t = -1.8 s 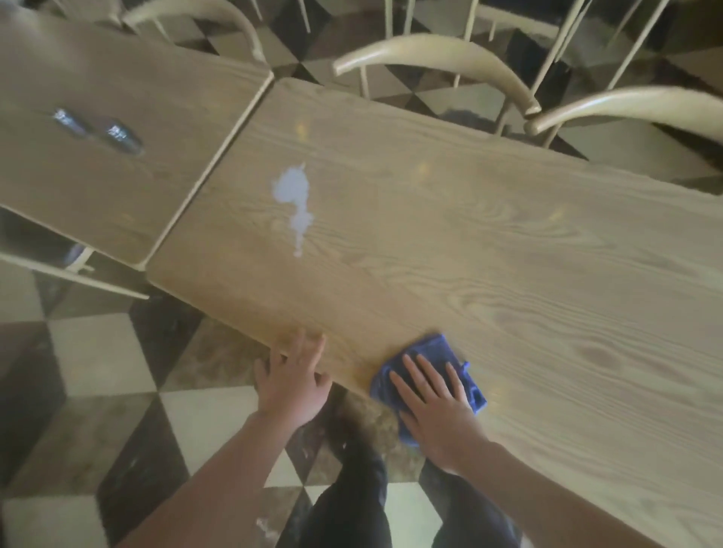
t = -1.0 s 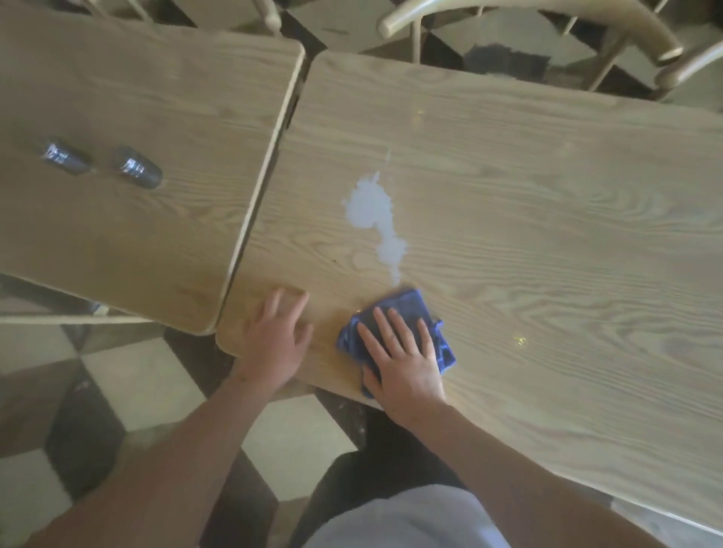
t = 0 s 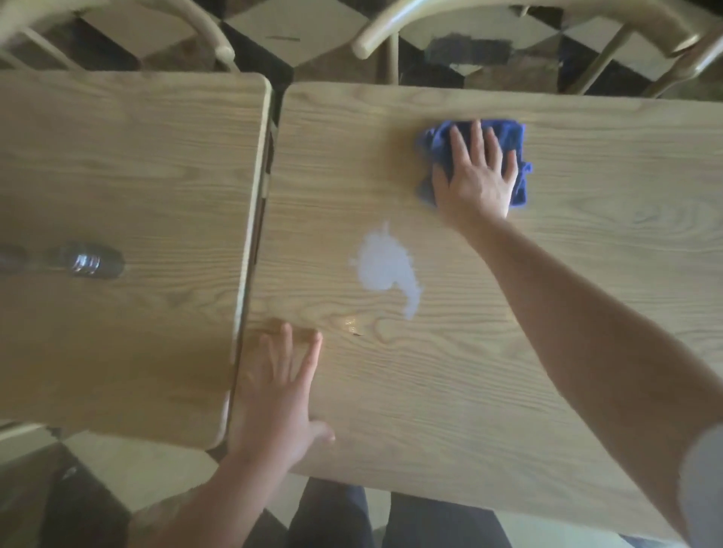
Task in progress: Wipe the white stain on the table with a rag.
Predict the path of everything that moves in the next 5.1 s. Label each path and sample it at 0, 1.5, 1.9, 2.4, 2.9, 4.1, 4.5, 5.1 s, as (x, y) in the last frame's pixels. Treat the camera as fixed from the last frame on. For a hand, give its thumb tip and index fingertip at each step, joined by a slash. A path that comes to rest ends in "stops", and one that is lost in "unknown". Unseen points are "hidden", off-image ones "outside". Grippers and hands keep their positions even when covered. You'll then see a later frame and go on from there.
blue rag: (476, 163) (447, 125) (424, 331) (449, 380) (416, 131) (458, 172) (289, 285) (605, 328)
left hand: (341, 429)/(311, 332) (335, 452)/(314, 330) (334, 456)/(315, 329) (332, 452)/(314, 328) (334, 453)/(315, 330) (334, 449)/(313, 329) (335, 445)/(310, 350) (337, 445)/(307, 350)
right hand: (439, 168)/(456, 135) (412, 127)/(432, 97) (388, 348)/(402, 305) (412, 387)/(430, 349) (375, 128)/(403, 101) (415, 171)/(449, 141) (270, 324)/(263, 285) (566, 315)/(609, 293)

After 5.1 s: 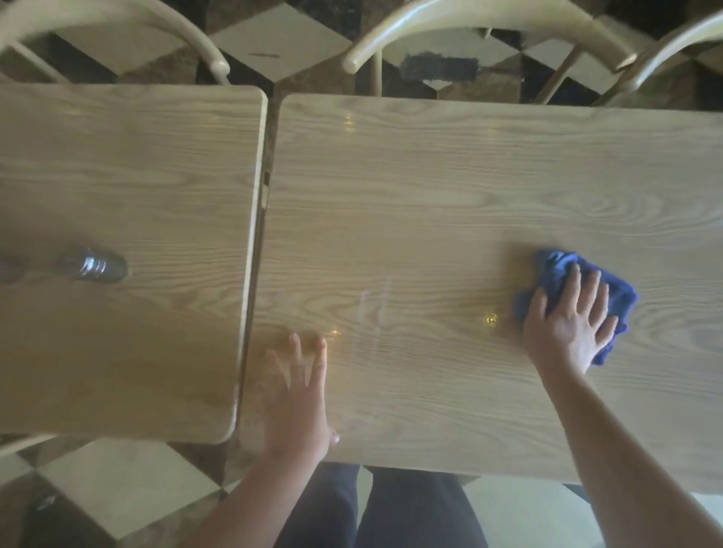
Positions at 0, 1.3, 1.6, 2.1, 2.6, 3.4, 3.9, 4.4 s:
blue rag: (577, 304) (537, 380) (322, 345) (356, 429) (567, 442) (697, 472) outside outside
left hand: (344, 429)/(314, 338) (297, 495)/(289, 430) (282, 518)/(275, 449) (274, 518)/(279, 453) (331, 517)/(329, 448) (583, 546)/(584, 479) (693, 500)/(681, 444) outside
right hand: (544, 295)/(578, 273) (500, 355)/(543, 346) (291, 353)/(308, 312) (326, 432)/(344, 388) (526, 431)/(556, 398) (638, 445)/(665, 414) outside outside

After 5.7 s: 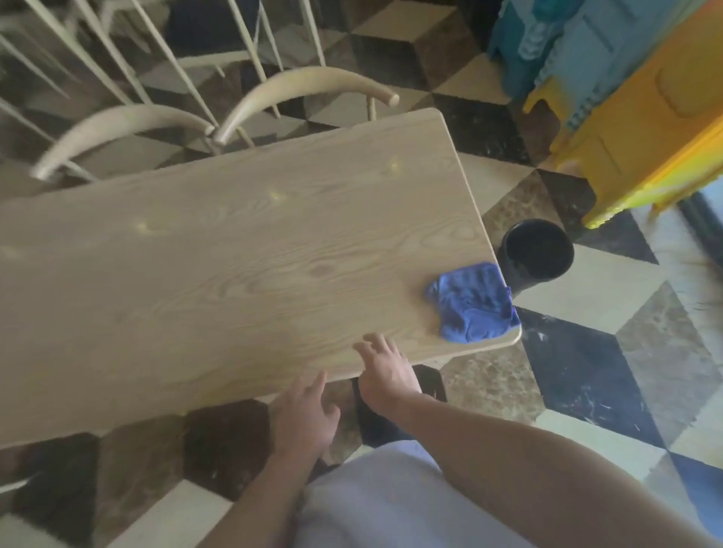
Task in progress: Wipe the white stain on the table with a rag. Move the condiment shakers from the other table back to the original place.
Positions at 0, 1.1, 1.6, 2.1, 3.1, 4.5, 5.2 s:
right hand: (372, 371)/(355, 343) outside outside outside outside outside outside

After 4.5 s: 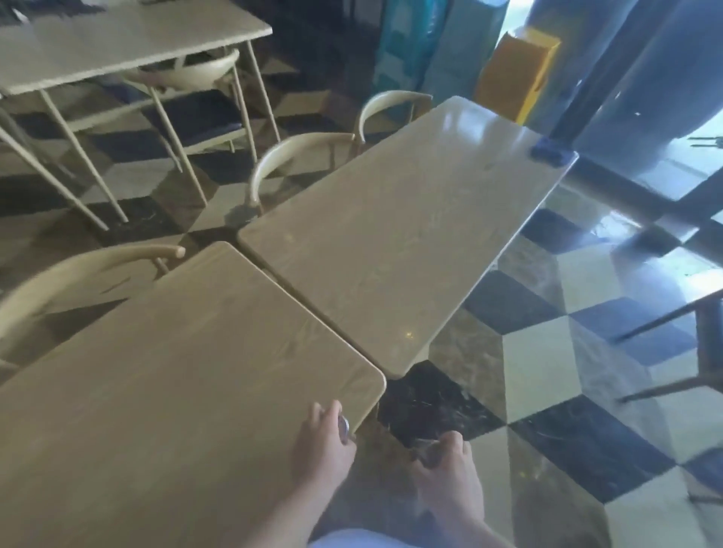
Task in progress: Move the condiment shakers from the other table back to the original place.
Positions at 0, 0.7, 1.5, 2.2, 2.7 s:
small metal-topped condiment shaker: (341, 427) (537, 410) (576, 290) (499, 258) (456, 223)
wider metal-topped condiment shaker: (430, 454) (636, 487) (658, 310) (532, 226) (489, 189)
left hand: (346, 440)/(340, 423) (542, 419)/(547, 398) (580, 296)/(583, 283) (509, 257)/(494, 247) (467, 222)/(453, 218)
right hand: (416, 457)/(437, 446) (634, 484)/(653, 489) (653, 304)/(670, 304) (536, 228)/(536, 219) (493, 193)/(490, 183)

